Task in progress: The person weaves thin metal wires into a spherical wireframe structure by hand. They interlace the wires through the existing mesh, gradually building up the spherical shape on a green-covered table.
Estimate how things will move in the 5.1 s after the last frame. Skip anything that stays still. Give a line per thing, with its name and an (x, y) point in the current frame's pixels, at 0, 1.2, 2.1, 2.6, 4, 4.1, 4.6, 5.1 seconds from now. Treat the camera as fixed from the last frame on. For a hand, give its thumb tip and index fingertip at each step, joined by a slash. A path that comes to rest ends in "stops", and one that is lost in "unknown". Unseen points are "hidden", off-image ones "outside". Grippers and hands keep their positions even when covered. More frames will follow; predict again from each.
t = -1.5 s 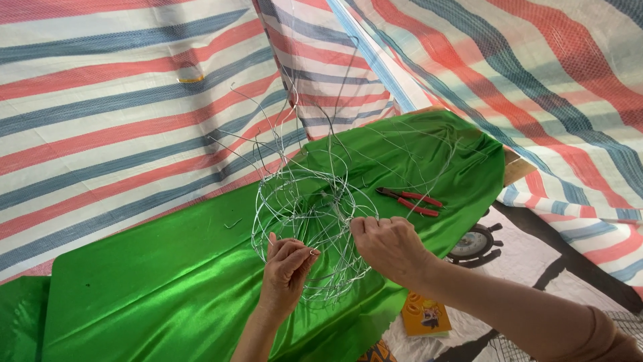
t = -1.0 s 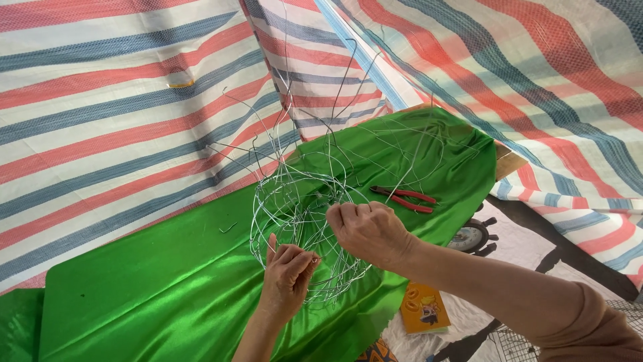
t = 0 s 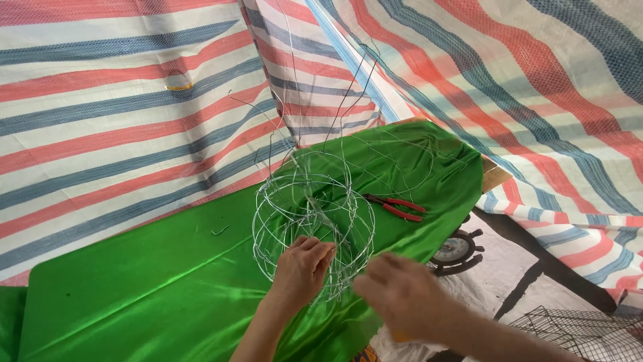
spherical wire frame: (313, 231) (299, 230) (313, 229) (315, 229) (305, 234) (302, 233) (292, 235) (282, 239)
left hand: (334, 252)/(334, 247) (335, 241)/(334, 248) (342, 254)/(345, 253) (344, 251)/(346, 253) (333, 255)/(340, 232) (328, 255)/(335, 232) (302, 252)/(306, 238) (265, 273)/(269, 262)
right hand: (387, 295)/(361, 291) (385, 241)/(391, 243) (386, 263)/(383, 253) (392, 228)/(398, 228) (399, 246)/(407, 246) (392, 244)/(401, 240) (360, 241)/(358, 252) (333, 232)/(329, 242)

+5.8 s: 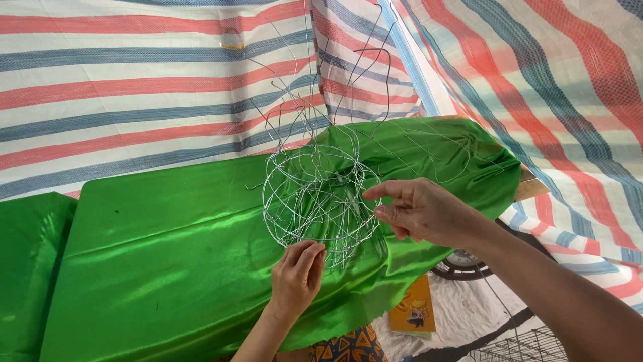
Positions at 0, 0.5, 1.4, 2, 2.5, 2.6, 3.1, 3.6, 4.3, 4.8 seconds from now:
spherical wire frame: (323, 204) (322, 205) (313, 195) (304, 201) (305, 198) (303, 196) (313, 192) stops
left hand: (324, 253)/(323, 247) (338, 225)/(340, 200) (314, 181)/(312, 186) (309, 175)/(308, 178) (310, 179)/(304, 180) (313, 179)/(306, 181) (276, 163)/(284, 155) (334, 212)/(332, 197) (331, 205)/(327, 191) (333, 209)/(337, 193)
right hand: (379, 216)/(363, 198) (390, 223)/(370, 221) (325, 214)/(326, 196) (335, 199)/(329, 202) (336, 203)/(326, 198) (330, 207)/(326, 190) (330, 210)/(329, 198) (337, 220)/(335, 212) (362, 184)/(352, 185) (361, 200)/(354, 193)

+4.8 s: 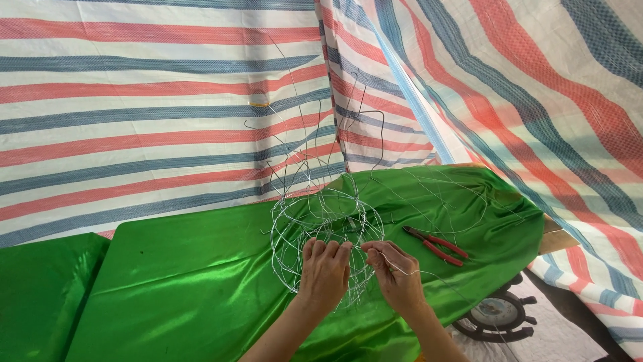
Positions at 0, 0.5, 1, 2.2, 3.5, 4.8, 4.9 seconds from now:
spherical wire frame: (327, 246) (328, 249) (330, 249) (257, 274) stops
left hand: (346, 260)/(349, 245) (351, 262)/(350, 245) (288, 208)/(283, 194) (232, 277)/(217, 260) (256, 292)/(261, 271) (269, 278)/(264, 269) (263, 281)/(265, 272)
right hand: (370, 254)/(364, 247) (376, 254)/(367, 246) (379, 244)/(370, 238) (300, 251)/(296, 245) (286, 269)/(286, 261) (288, 264)/(284, 248) (288, 263)/(284, 248)

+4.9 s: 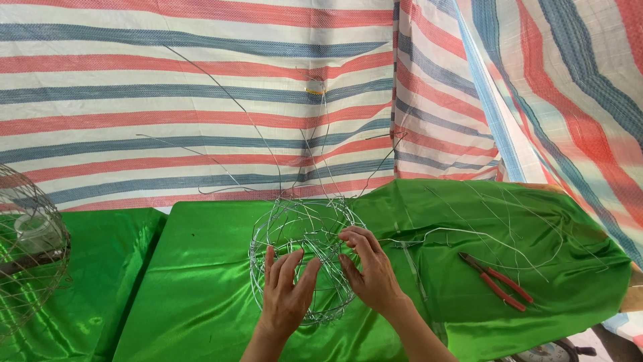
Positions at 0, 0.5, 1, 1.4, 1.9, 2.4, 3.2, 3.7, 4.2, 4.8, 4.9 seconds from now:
left hand: (312, 267)/(317, 260) (319, 269)/(312, 272) (316, 258)/(322, 257) (310, 260)/(313, 255) (307, 262)/(313, 258) (329, 284)/(307, 275) (322, 284)/(330, 272) (323, 273)/(317, 268) (318, 266)/(312, 261) (319, 259)/(314, 260) (322, 261)/(313, 259)
right hand: (341, 255)/(339, 239) (332, 265)/(340, 236) (328, 268)/(339, 230) (327, 270)/(340, 230) (328, 268)/(334, 263) (323, 262)/(326, 260) (328, 270)/(330, 266) (328, 261)/(332, 255) (334, 256)/(334, 232) (329, 244)/(338, 238) (332, 244)/(338, 239)

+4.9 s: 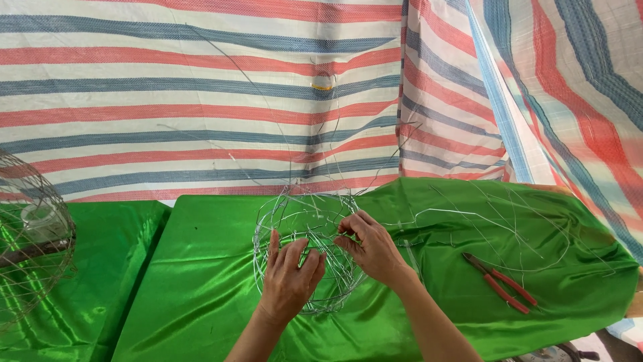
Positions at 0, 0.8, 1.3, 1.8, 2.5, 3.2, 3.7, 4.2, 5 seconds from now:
spherical wire frame: (311, 253) (313, 253) (311, 251) (309, 253) (308, 249) (305, 251) (304, 253) (299, 256) (298, 258)
left hand: (325, 256)/(317, 255) (327, 253)/(315, 257) (334, 246)/(317, 245) (320, 256)/(318, 248) (318, 246)/(317, 246) (324, 236)/(329, 243) (323, 238)/(326, 240) (323, 239)/(327, 245) (324, 248)/(322, 249)
right hand: (336, 239)/(342, 234) (335, 242)/(342, 238) (338, 238)/(339, 225) (336, 239)/(338, 227) (337, 234)/(340, 227) (332, 234)/(339, 224) (341, 227)/(346, 226) (323, 229)/(328, 232) (325, 236)/(320, 229)

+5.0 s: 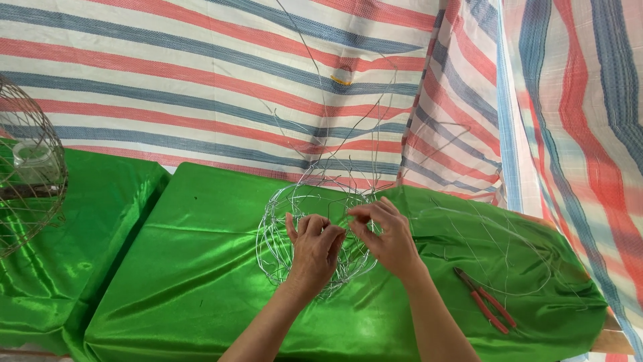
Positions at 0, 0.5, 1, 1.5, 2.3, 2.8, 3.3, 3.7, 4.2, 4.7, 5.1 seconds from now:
spherical wire frame: (318, 239) (321, 237) (327, 237) (324, 237) (317, 234) (318, 228) (324, 228) (327, 227) (333, 228) (330, 230) (322, 222)
left hand: (343, 234)/(341, 235) (336, 235)/(338, 231) (336, 239)/(339, 238) (330, 244)/(340, 242) (336, 233)/(338, 244) (343, 223)/(339, 230) (345, 226)/(344, 227) (344, 225)/(343, 225) (347, 229)/(346, 225) (309, 240)/(304, 213) (285, 249)/(263, 223)
right hand: (351, 222)/(347, 214) (358, 229)/(349, 224) (369, 227)/(352, 219) (365, 226)/(356, 223) (361, 226)/(360, 226) (352, 222)/(356, 224) (353, 219)/(358, 221) (363, 222)/(360, 218) (361, 218)/(359, 224) (380, 235)/(378, 223) (364, 255)/(362, 241)

